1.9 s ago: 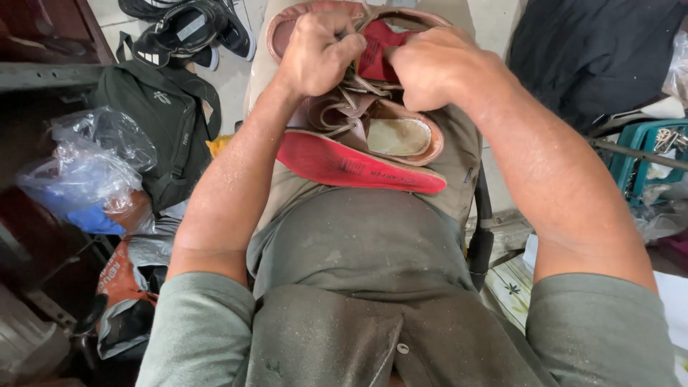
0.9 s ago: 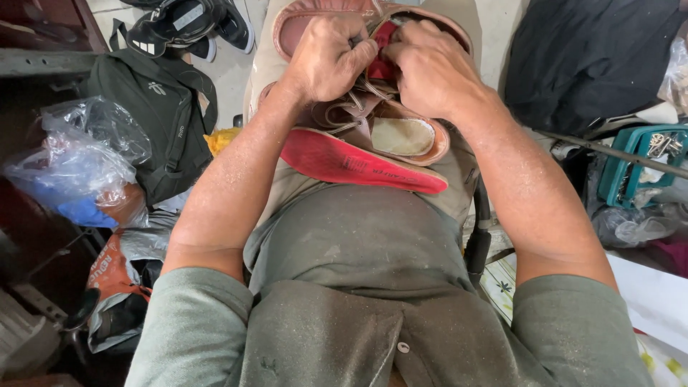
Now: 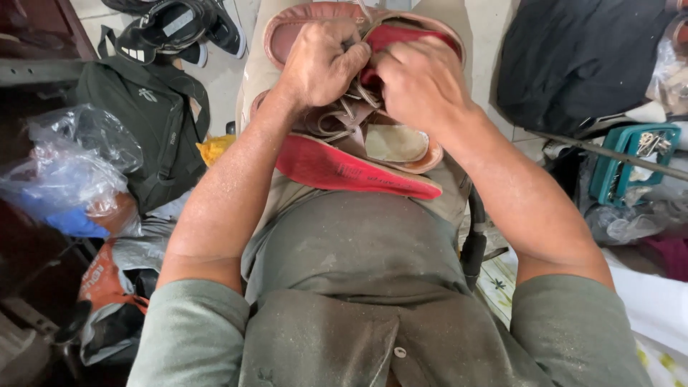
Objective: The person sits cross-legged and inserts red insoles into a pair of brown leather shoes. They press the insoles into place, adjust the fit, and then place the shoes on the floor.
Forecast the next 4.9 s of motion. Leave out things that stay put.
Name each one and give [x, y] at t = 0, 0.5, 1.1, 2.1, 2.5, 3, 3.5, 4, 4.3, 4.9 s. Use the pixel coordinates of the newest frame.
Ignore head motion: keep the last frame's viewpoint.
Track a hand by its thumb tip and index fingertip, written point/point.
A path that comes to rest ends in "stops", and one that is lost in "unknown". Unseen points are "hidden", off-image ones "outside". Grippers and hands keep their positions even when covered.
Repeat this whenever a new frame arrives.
brown leather lace-up shoe: [363, 41] [361, 46] [362, 49] [363, 44] [361, 41] [354, 48] stops
red insole with white sticker: [389, 43] [389, 58] [390, 58] [378, 54] [442, 40] [446, 43] [447, 45] [447, 44] [448, 44] [442, 45]
left hand: [360, 47]/[349, 61] [359, 51]/[346, 65] [359, 51]/[347, 64] [358, 46]/[347, 61] [345, 43]/[331, 54] [312, 33]/[296, 42] [313, 38]/[302, 40] [317, 45]/[305, 42] [314, 47]/[304, 44] [314, 50]/[301, 47]
right hand: [391, 72]/[384, 71] [377, 109]/[405, 88] [387, 111]/[403, 83] [390, 95]/[384, 62] [383, 101]/[398, 89] [383, 101]/[407, 101] [380, 101]/[403, 98] [379, 103]/[404, 100] [373, 99]/[400, 96] [366, 99]/[402, 96]

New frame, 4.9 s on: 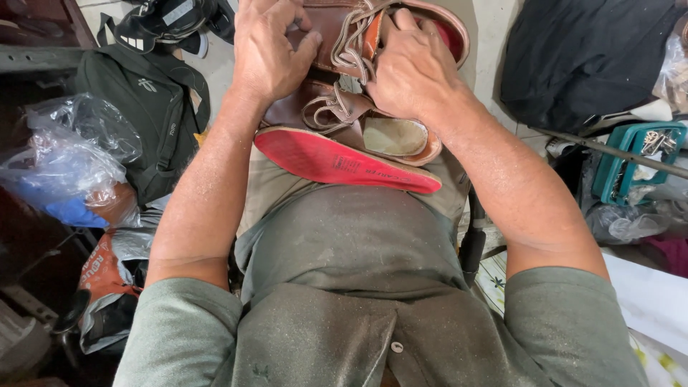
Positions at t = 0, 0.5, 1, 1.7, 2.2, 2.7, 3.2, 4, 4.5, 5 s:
red insole with white sticker: [444, 33] [434, 36] stops
right hand: [365, 89]/[402, 86] [376, 80]/[401, 104] [391, 76]/[392, 84] [398, 87]/[412, 105] [405, 94]/[413, 104] [382, 87]/[408, 101] [380, 82]/[401, 92] [375, 90]/[401, 91] [381, 85]/[400, 90] [379, 79]/[390, 77]

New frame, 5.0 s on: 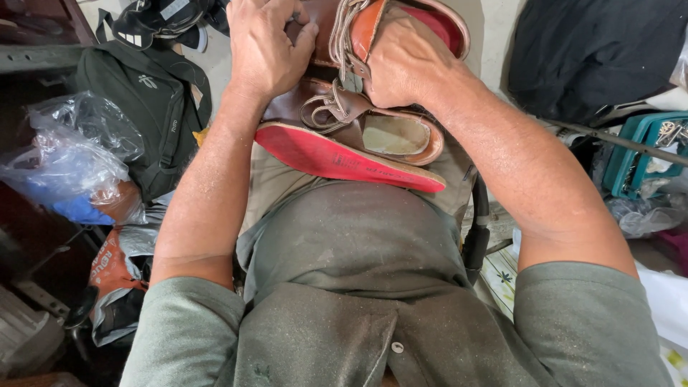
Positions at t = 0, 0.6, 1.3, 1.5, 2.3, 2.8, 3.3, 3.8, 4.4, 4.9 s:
red insole with white sticker: [432, 25] [434, 26] [430, 27] [430, 27] [431, 24] hidden hidden hidden [444, 40] [438, 39]
right hand: [378, 72]/[389, 70] [392, 84]/[395, 97] [392, 81]/[401, 91] [376, 76]/[386, 78] [387, 86]/[389, 70] [366, 67]/[361, 70] [352, 63]/[389, 50] [403, 35]/[379, 45] [401, 60]/[397, 56] [347, 14]/outside

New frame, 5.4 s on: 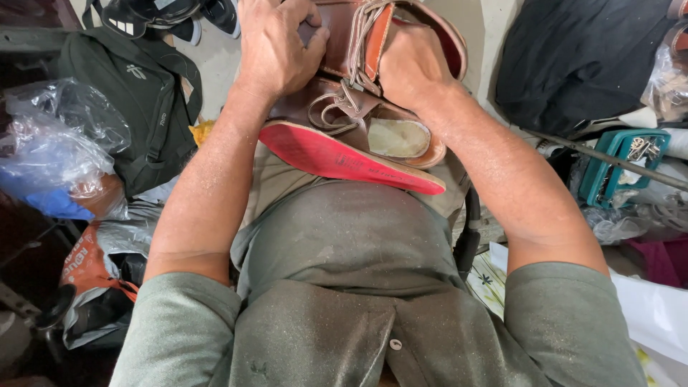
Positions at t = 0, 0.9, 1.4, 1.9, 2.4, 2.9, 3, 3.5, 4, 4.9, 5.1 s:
brown leather lace-up shoe: [357, 39] [358, 34] [354, 36] [358, 35] [356, 32] [357, 34] [356, 35] [355, 37] [355, 32] outside outside
red insole with white sticker: [447, 47] [430, 43] [418, 46] [423, 42] [424, 41] [423, 43] [423, 41] [425, 44] [424, 41] outside outside
left hand: [322, 32]/[308, 31] [322, 28]/[309, 21] [320, 25]/[310, 24] [321, 25]/[309, 23] [321, 24]/[308, 23] [323, 27]/[310, 23] [322, 28]/[310, 24] [320, 29]/[307, 23] [314, 25]/[305, 15] outside outside
right hand: [401, 56]/[402, 39] [356, 35]/[347, 36] [337, 53]/[327, 31] [343, 68]/[346, 67] [340, 56]/[345, 52] [345, 64]/[343, 51] [350, 63]/[337, 47] [339, 63]/[349, 64] [340, 61]/[344, 54] [489, 123]/[537, 27] [444, 107]/[465, 66]

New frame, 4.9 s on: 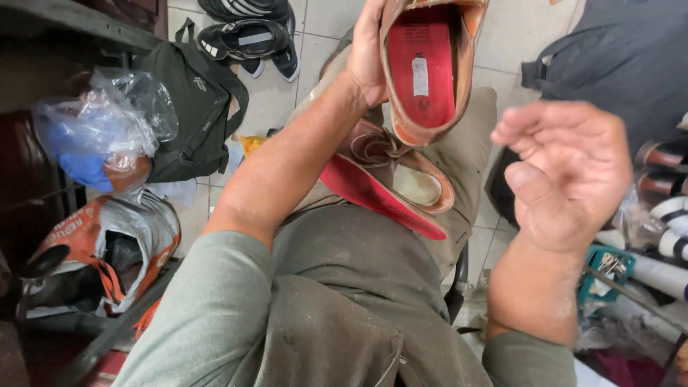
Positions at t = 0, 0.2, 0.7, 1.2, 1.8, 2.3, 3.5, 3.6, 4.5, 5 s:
brown leather lace-up shoe: [430, 48] [418, 45] [440, 72] [434, 76] [419, 76] [460, 91] [401, 162] [395, 155] [390, 157] [399, 160]
red insole with white sticker: [421, 59] [412, 56] [418, 126] [419, 125] [419, 106] hidden [402, 233] hidden hidden hidden
left hand: outside/[435, 7] outside/[418, 5] [412, 51]/[444, 40] [400, 47]/[427, 42] [380, 39]/[401, 37] [450, 69]/[481, 62] [387, 105]/[421, 99] [380, 108]/[418, 95] [372, 105]/[410, 90] [386, 114]/[423, 101]
right hand: [503, 171]/[544, 117] [468, 160]/[489, 135] [437, 91]/[464, 60] [458, 92]/[463, 81] [451, 96]/[447, 99] [412, 97]/[416, 55] [405, 179]/[410, 176] [399, 193]/[405, 193] [407, 231]/[404, 238] [397, 213]/[389, 205]

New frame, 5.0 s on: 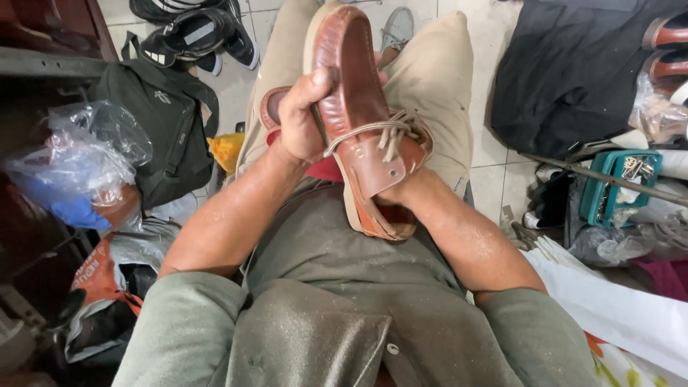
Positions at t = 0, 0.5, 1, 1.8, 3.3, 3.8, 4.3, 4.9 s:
brown leather lace-up shoe: [363, 124] [367, 128] outside outside hidden hidden hidden hidden
red insole with white sticker: hidden [392, 218] [537, 30] outside hidden hidden hidden hidden
brown leather lace-up shoe: [318, 123] [318, 123] [318, 123] [344, 122] hidden [344, 151] [337, 129] [326, 151]
red insole with black lettering: [328, 169] [328, 169] [328, 169] [328, 169] [413, 136] [410, 126] [405, 150] [395, 151]
right hand: [380, 180]/[370, 173] [361, 176]/[333, 146] [498, 96]/[543, 97] [479, 3]/outside [386, 127]/[423, 104] [398, 134]/[406, 90] [402, 153]/[394, 114] [398, 151]/[389, 129]

